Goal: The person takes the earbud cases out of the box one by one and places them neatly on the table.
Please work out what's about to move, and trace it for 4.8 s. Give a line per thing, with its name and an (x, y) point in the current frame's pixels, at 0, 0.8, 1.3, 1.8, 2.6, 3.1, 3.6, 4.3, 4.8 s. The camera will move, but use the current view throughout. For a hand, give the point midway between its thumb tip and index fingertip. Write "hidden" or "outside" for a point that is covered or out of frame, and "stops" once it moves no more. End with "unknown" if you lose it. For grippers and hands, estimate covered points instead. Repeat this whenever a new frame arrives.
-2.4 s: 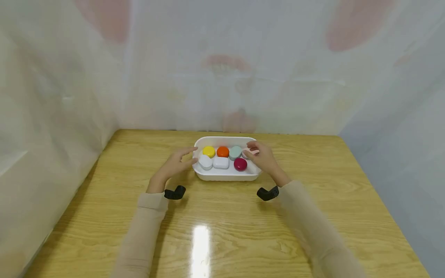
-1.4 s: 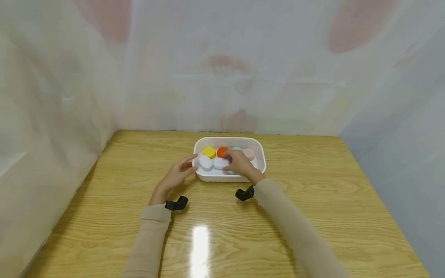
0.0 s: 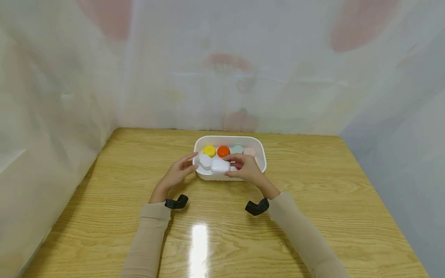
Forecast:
white rectangular earbud case: (220, 166) (214, 192) stops
white oval earbud case: (205, 161) (205, 161) (205, 161) (205, 161) (205, 161) (205, 162) (206, 161) (211, 155) (225, 168)
right hand: (224, 167) (216, 194) (212, 194) (215, 192) (211, 160) (206, 161) (205, 163) (211, 157) (226, 170)

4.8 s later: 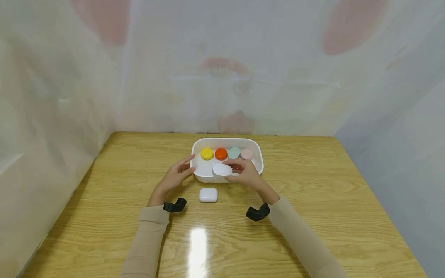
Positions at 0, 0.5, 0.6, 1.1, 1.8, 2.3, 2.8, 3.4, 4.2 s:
white oval earbud case: (222, 170) (230, 188) (230, 190) (232, 192) stops
right hand: (224, 172) (231, 189) (231, 191) (233, 194) (234, 194) (240, 184) (239, 170) (233, 154) (235, 152)

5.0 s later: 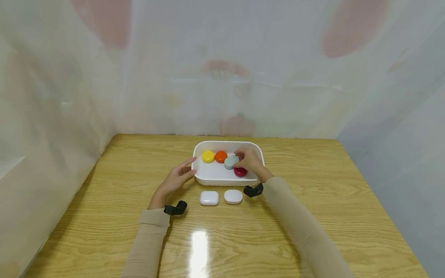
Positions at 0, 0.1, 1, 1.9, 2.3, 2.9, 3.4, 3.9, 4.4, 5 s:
mint green earbud case: (232, 162) (232, 161) (233, 155) (261, 182) (262, 190) (257, 195) (256, 196) stops
right hand: (232, 160) (232, 160) (235, 158) (263, 185) (264, 193) (259, 198) (258, 198) (260, 184) (245, 173) (227, 160)

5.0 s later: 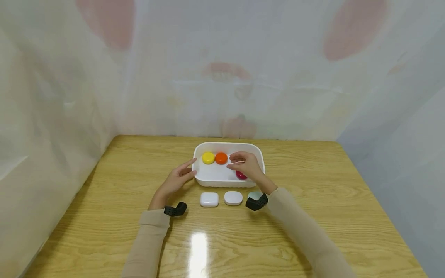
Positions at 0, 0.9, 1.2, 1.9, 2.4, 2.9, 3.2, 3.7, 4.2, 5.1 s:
orange round earbud case: (221, 158) (222, 157) (221, 157) (221, 158) (220, 154) (222, 160) (220, 167) (218, 184) (215, 201) (210, 219)
right hand: (228, 162) (221, 156) (220, 157) (219, 159) (217, 155) (219, 160) (218, 168) (215, 186) (212, 203) (206, 222)

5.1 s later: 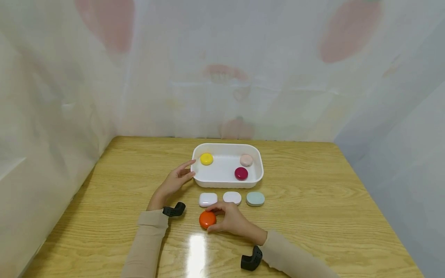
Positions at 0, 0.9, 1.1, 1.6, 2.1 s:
right hand: (204, 223) (206, 221) (209, 216) (214, 191) (230, 173)

